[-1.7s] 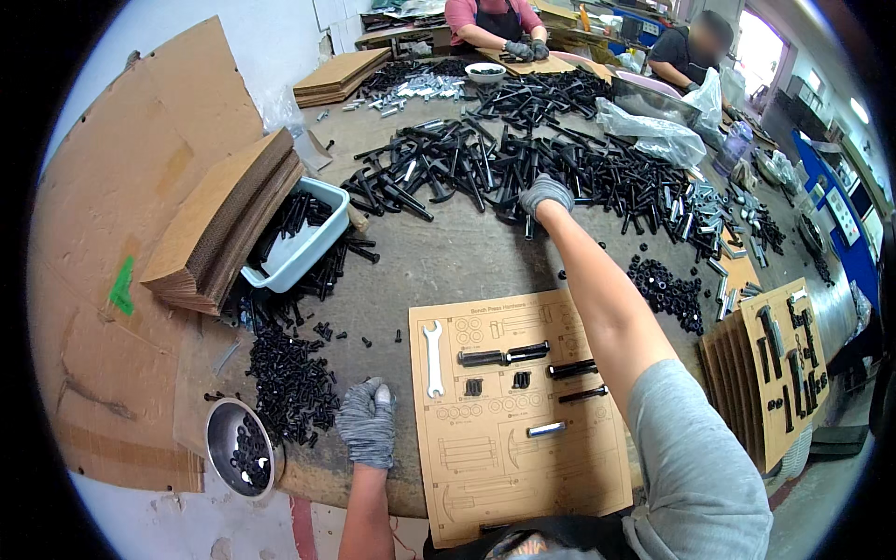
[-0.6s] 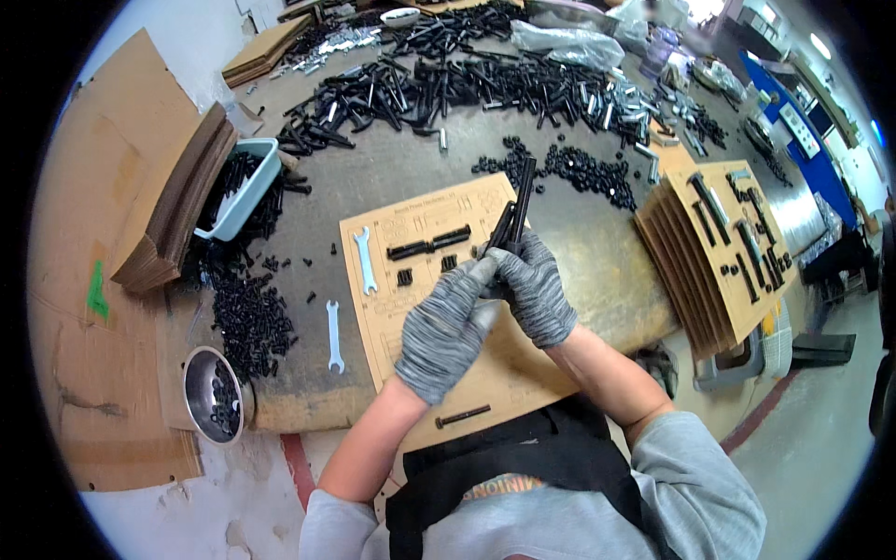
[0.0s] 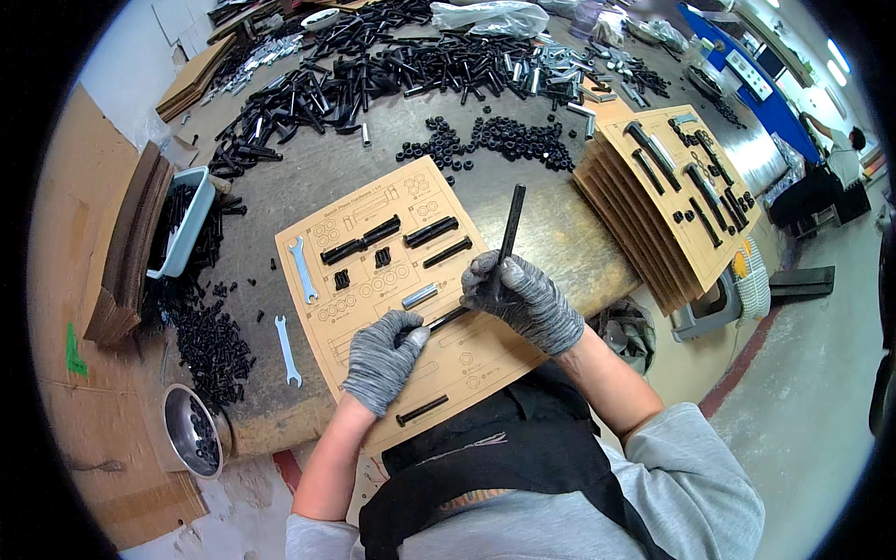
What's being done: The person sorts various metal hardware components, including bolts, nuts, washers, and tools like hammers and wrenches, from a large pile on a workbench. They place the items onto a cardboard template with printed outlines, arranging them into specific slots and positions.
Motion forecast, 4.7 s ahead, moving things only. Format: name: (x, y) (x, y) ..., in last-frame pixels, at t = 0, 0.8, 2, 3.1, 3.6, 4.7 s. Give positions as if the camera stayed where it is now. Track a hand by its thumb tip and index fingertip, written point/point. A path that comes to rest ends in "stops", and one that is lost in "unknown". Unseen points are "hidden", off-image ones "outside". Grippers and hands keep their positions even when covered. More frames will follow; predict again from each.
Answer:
black T-head bolt: (438, 323) hidden (392, 386) stops
black T-head bolt: (510, 238) (453, 324) (424, 311) stops
left hand: (423, 335)/(417, 324) (400, 323)/(408, 307) (361, 405)/(350, 387) (190, 408)/(190, 403) (323, 234)/(317, 236) (315, 234)/(308, 225)
right hand: (505, 265)/(477, 266) (427, 345)/(403, 311) (471, 297)/(461, 285) (514, 235)/(510, 226) (494, 220)/(485, 209) (346, 235)/(341, 235)

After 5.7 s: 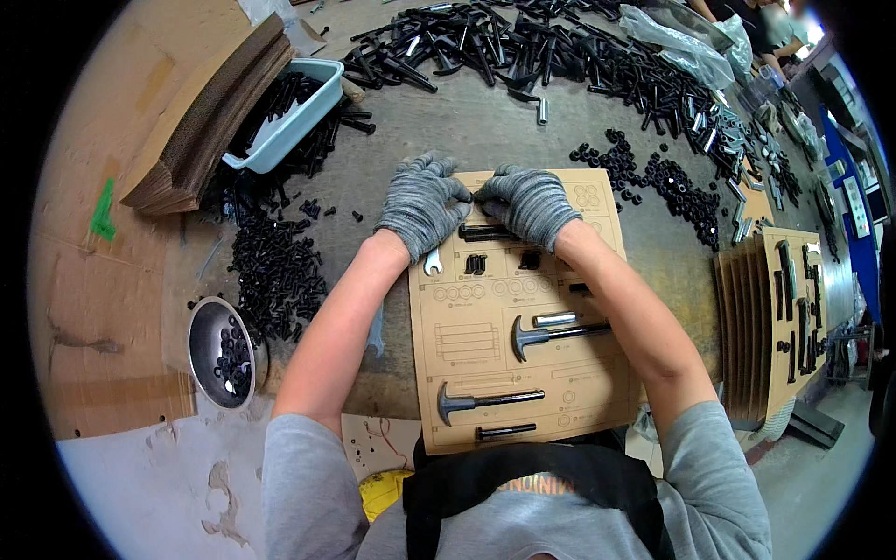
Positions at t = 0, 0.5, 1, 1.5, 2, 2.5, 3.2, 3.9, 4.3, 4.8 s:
pair of flat washers: hidden hidden hidden hidden hidden (535, 286) (534, 290) (534, 290) (534, 290) (518, 294)
pair of flat washers: hidden hidden hidden hidden hidden hidden hidden hidden (390, 288) (487, 292)
left hand: (461, 207)/(459, 193) (463, 208)/(458, 196) (339, 209)/(338, 192) (255, 326)/(247, 313) (227, 325)/(230, 327) (529, 287)/(521, 277) (246, 354)/(239, 337) (227, 337)/(228, 335) (389, 301)/(386, 281) (479, 287)/(474, 273)
right hand: (486, 204)/(483, 195) (482, 203)/(486, 196) (572, 176)/(571, 169) (649, 237)/(646, 231) (647, 246)/(644, 238) (624, 265)/(620, 256) (660, 278)/(658, 270) (660, 279)/(659, 271) (640, 263)/(635, 251) (542, 307)/(544, 289)

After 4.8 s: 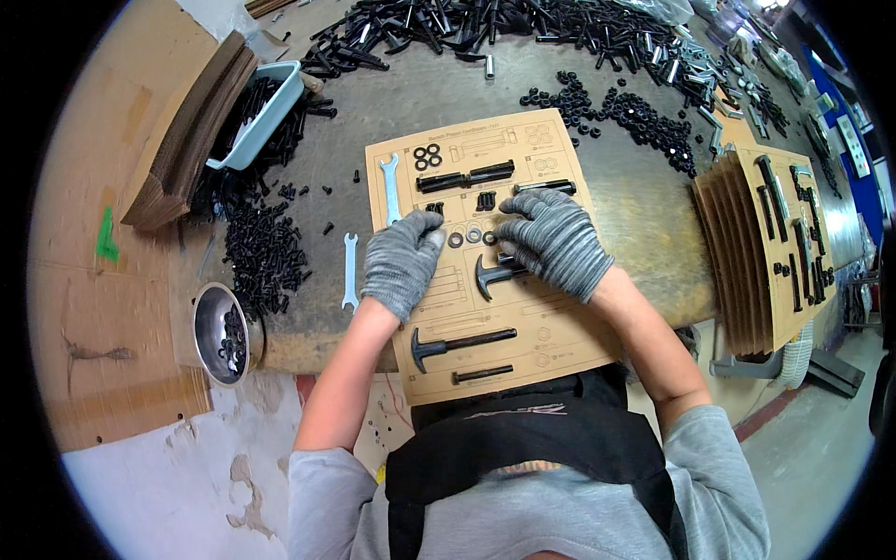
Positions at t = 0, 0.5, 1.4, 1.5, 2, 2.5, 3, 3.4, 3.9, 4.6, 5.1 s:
pair of flat washers: (482, 237) hidden hidden hidden hidden (500, 225) stops
pair of flat washers: (452, 239) hidden hidden hidden hidden (470, 228) stops
silver metal sleeve: hidden hidden hidden hidden hidden hidden hidden (599, 79) (502, 288) (453, 328) (453, 328)
long black hex bolt: hidden hidden hidden hidden hidden hidden hidden hidden hidden (478, 268) (532, 309)
left hand: (443, 235)/(438, 223) (458, 256)/(457, 236) (490, 248)/(486, 236) (492, 246)/(485, 234) (488, 244)/(483, 230) (363, 259)/(360, 252) (374, 255)/(374, 255) (245, 109)/(242, 103) (239, 108)/(237, 109) (436, 310)/(438, 291) (499, 311)/(496, 298)
right hand: (505, 244)/(505, 227) (485, 255)/(479, 226) (515, 248)/(514, 225) (516, 245)/(514, 223) (524, 231)/(519, 201) (673, 69)/(674, 73) (680, 55)/(688, 55) (612, 96)/(620, 81) (526, 306)/(524, 283) (501, 312)/(491, 281) (551, 314)/(544, 294)

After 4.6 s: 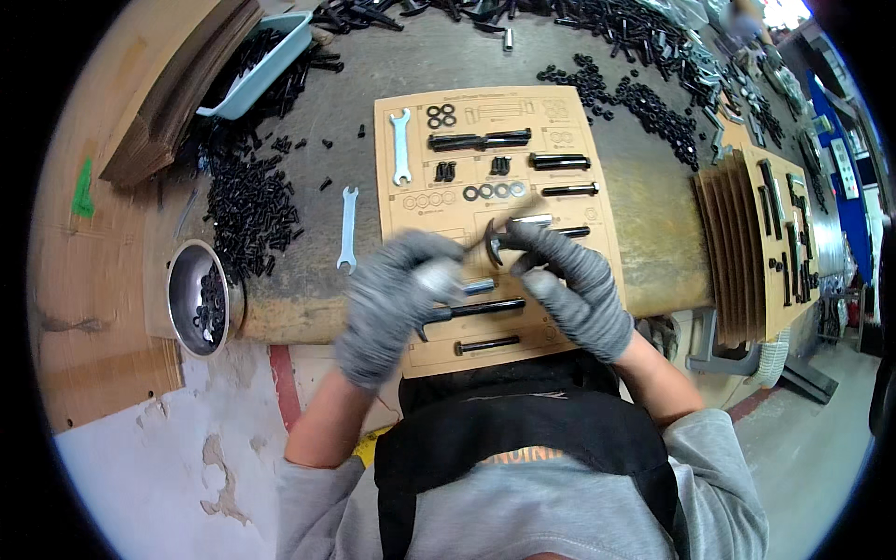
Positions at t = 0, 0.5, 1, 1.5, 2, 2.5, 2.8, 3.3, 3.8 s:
long black hex bolt: (497, 231) (537, 282) (555, 279) (561, 278) (559, 292) stops
handful of black nuts: hidden hidden (607, 83) (609, 110) (610, 130) (643, 180) (669, 198) (666, 192) (661, 194)
left hand: (455, 270)/(456, 251) (510, 281)/(506, 266) (535, 290)/(521, 283) (547, 283)/(540, 270) (550, 241)/(545, 220) (615, 220)/(610, 200) (634, 207)/(636, 186) (635, 212)/(631, 195) (629, 219)/(629, 186)
right hand: (522, 278)/(511, 246) (557, 289)/(552, 267) (589, 280)/(591, 261) (537, 79)/(538, 69) (604, 107)/(608, 106) (636, 185)/(639, 179) (691, 227)/(690, 213) (657, 219)/(662, 206) (663, 232)/(666, 214)

